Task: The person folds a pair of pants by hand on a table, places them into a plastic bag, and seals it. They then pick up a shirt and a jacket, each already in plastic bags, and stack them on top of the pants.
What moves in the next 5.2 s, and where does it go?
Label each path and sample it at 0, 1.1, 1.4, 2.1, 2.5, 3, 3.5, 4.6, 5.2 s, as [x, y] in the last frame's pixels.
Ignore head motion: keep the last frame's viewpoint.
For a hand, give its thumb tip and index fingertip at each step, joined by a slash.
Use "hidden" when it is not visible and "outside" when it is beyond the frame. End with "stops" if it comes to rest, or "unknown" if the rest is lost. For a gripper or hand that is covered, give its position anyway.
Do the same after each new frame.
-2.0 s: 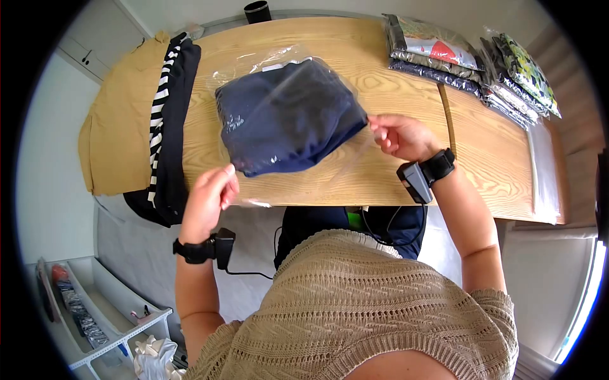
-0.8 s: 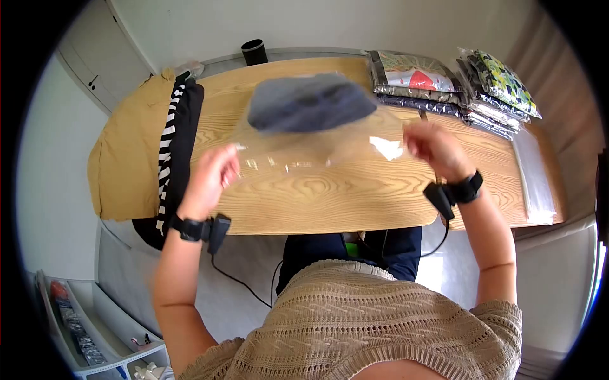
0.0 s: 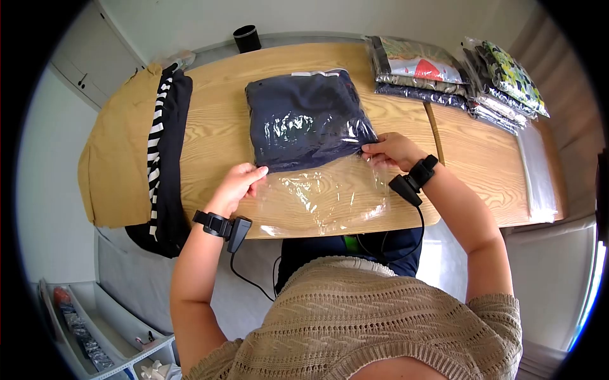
navy pants in clear plastic bag: [306, 121] [316, 156] [320, 162] [323, 168] [320, 166] [315, 165] [317, 163] stops
left hand: [268, 166]/[262, 178] [269, 222]/[275, 214] [254, 209]/[271, 216] [259, 204]/[267, 220] [262, 201]/[267, 218] [247, 197]/[254, 207] [315, 198]/[319, 154] [317, 188]/[321, 146] [316, 190]/[320, 148]
right hand: [363, 144]/[366, 148] [389, 208]/[378, 196] [404, 186]/[389, 197] [403, 173]/[397, 192] [420, 171]/[414, 177] [336, 181]/[331, 155] [334, 176]/[328, 148] [337, 168]/[334, 136] [342, 171]/[337, 138]

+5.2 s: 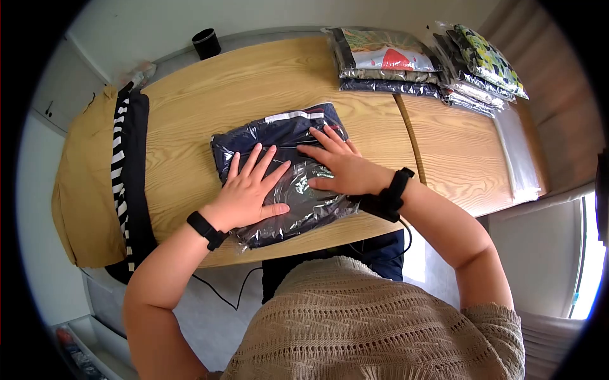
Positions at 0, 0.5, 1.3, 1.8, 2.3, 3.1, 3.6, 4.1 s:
navy pants in clear plastic bag: [285, 175] [288, 174] [293, 177] [271, 172] [265, 157] [302, 181] stops
left hand: [286, 207]/[284, 161] [240, 192]/[248, 165] [225, 227]/[223, 211] [187, 189]/[190, 175] [193, 208]/[183, 201] [286, 212]/[293, 161] [292, 210]/[294, 165] [268, 173]/[271, 144]
right hand: [311, 184]/[303, 147] [356, 219]/[342, 198] [375, 234]/[376, 169] [341, 192]/[340, 154] [357, 164]/[357, 138] [331, 191]/[310, 163] [330, 188]/[309, 164] [343, 169]/[325, 132]

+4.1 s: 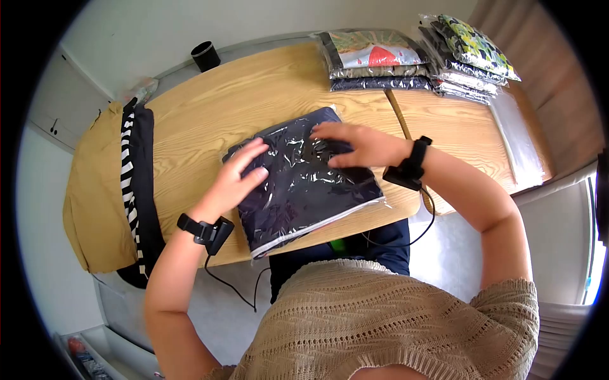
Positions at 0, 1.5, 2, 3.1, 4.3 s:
navy pants in clear plastic bag: [300, 180] [423, 193] stops
dark navy jacket in clear plastic bag: [381, 84] [381, 84] [371, 82] [322, 140] [321, 224]
olive garment in clear plastic bag: [379, 72] [379, 72] [374, 72] [324, 115] hidden
black printed shirt in clear plastic bag: [374, 50] [374, 50] [373, 50] [316, 69] [296, 167]
left hand: [264, 172]/[266, 145] [310, 46]/[287, 48] [335, 45]/[337, 57] [228, 76]/[239, 83] [214, 192]/[228, 184]
right hand: [333, 163]/[314, 130] [375, 88]/[370, 89] [429, 57]/[413, 66] [418, 63]/[401, 67] [393, 122]/[375, 135]

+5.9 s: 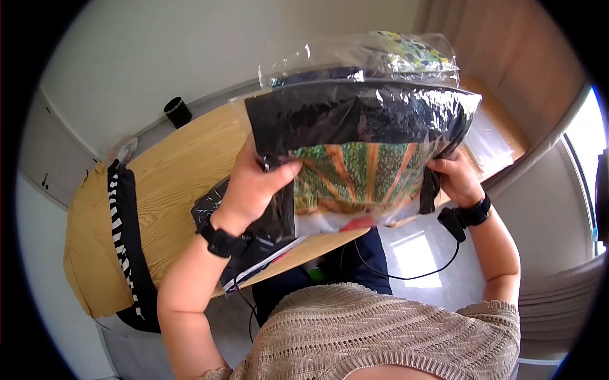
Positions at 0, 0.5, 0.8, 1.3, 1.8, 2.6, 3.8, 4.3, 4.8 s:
dark navy jacket in clear plastic bag: [328, 76] [385, 116] [376, 164] [374, 163] [375, 163] [381, 175] [387, 182] [379, 144] [254, 207]
olive garment in clear plastic bag: hidden [388, 137] [378, 213] [387, 210] [387, 210] [387, 210] [387, 210] [387, 210] [380, 192]
black printed shirt in clear plastic bag: [354, 160] [383, 150] hidden hidden hidden hidden hidden [379, 211] [379, 211]
left hand: [295, 163]/[289, 131] [333, 129]/[343, 108] [310, 183]/[336, 176] [314, 229]/[357, 194] [326, 243]/[353, 212] [330, 184]/[332, 203] [339, 182]/[352, 166] [316, 169]/[304, 146] [160, 200]/[168, 208]
right hand: [429, 161]/[421, 135] [429, 137]/[431, 116] [437, 182]/[429, 166] [444, 209]/[437, 188] [435, 207]/[433, 197] [449, 197]/[449, 201] [435, 207]/[453, 179] [436, 145]/[436, 139] [305, 128]/[310, 139]

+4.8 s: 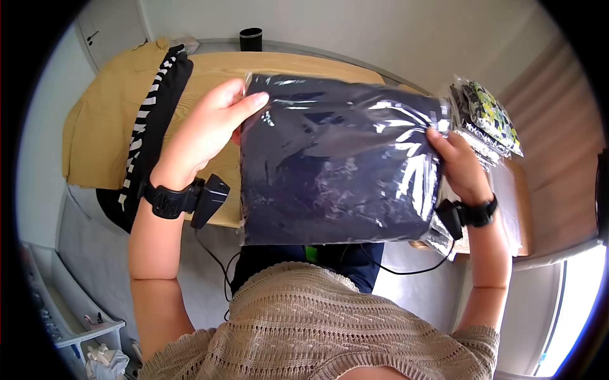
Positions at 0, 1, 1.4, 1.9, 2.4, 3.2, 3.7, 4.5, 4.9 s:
dark navy jacket in clear plastic bag: [338, 161] [314, 146] stops
olive garment in clear plastic bag: [430, 213] [425, 187] [431, 192] [443, 202] [452, 212] [444, 201] [461, 200] [463, 213] [463, 216]
left hand: [267, 93]/[262, 106] [250, 128]/[250, 111] [355, 146]/[355, 123] [419, 164]/[419, 150] [425, 183]/[419, 185] [404, 161]/[405, 166] [435, 156]/[433, 162] [434, 168]/[432, 177] [431, 175]/[425, 184]
right hand: [431, 128]/[421, 137] [468, 208]/[468, 204] [459, 208]/[457, 211] [469, 221]/[466, 215] [473, 232]/[468, 232] [461, 210]/[459, 214] [472, 213]/[465, 213] [479, 220]/[474, 221] [472, 222]/[466, 223]

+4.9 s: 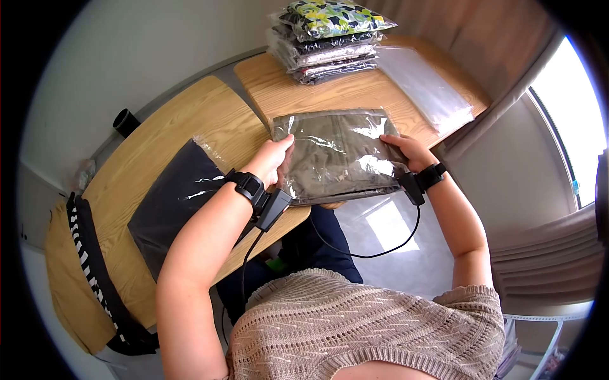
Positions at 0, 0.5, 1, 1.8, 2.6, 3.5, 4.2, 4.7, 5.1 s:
olive garment in clear plastic bag: [338, 154] [345, 153] [351, 148] [333, 84] [408, 83] [407, 109] stops
black printed shirt in clear plastic bag: [343, 197] [343, 197] [343, 197] [343, 197] [343, 197] [357, 147] [362, 161] [367, 156] [353, 219]
left hand: [293, 131]/[293, 144] [309, 194]/[319, 168] [299, 172]/[313, 152] [278, 72]/[274, 69] [348, 97]/[337, 82] [326, 196]/[320, 160] [302, 198]/[310, 183] [292, 162]/[285, 159] [316, 241]/[291, 168]
right hand: [383, 134]/[379, 138] [393, 181]/[388, 168] [390, 186]/[383, 155] [377, 95]/[373, 84] [445, 100]/[440, 95] [400, 176]/[413, 160] [418, 186]/[414, 170] [399, 151]/[398, 144] [455, 125]/[454, 117]

